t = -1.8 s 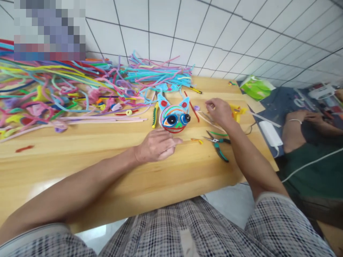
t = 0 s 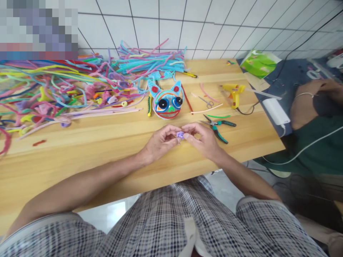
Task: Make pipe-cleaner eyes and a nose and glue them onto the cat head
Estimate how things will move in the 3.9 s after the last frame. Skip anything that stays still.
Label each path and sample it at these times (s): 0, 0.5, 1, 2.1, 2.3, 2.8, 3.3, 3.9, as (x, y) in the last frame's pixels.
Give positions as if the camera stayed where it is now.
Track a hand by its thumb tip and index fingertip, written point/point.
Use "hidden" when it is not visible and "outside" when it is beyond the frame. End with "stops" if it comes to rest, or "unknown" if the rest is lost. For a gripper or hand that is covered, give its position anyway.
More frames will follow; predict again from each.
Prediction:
purple and pink pipe-cleaner coil: (181, 135) (175, 135) (175, 133) (176, 135) (173, 134) (177, 133) (171, 130) (165, 128)
yellow hot glue gun: (235, 91) (235, 91) (235, 91) (235, 91) (235, 91) (235, 91) (234, 89) (198, 118)
left hand: (184, 141)/(181, 134) (182, 139)/(178, 138) (180, 141)/(180, 137) (179, 143)/(180, 136) (178, 141)/(179, 135) (179, 141)/(179, 134) (177, 137)/(177, 131) (177, 136)/(173, 131)
right hand: (183, 134)/(182, 130) (182, 135)/(183, 138) (193, 130)/(197, 135) (190, 134)/(190, 138) (226, 113)/(230, 118) (236, 107)/(242, 104) (229, 97)/(232, 95) (197, 131)/(201, 126)

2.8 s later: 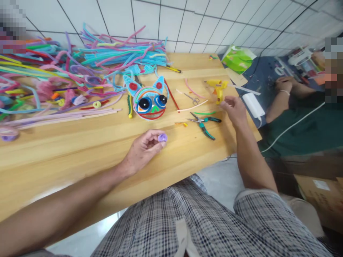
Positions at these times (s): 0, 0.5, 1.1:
purple and pink pipe-cleaner coil: (162, 138) (161, 135) (158, 132)
yellow hot glue gun: (219, 86) (217, 85) (175, 122)
right hand: (220, 103)/(225, 100) (213, 93)/(216, 91) (184, 132)/(189, 126)

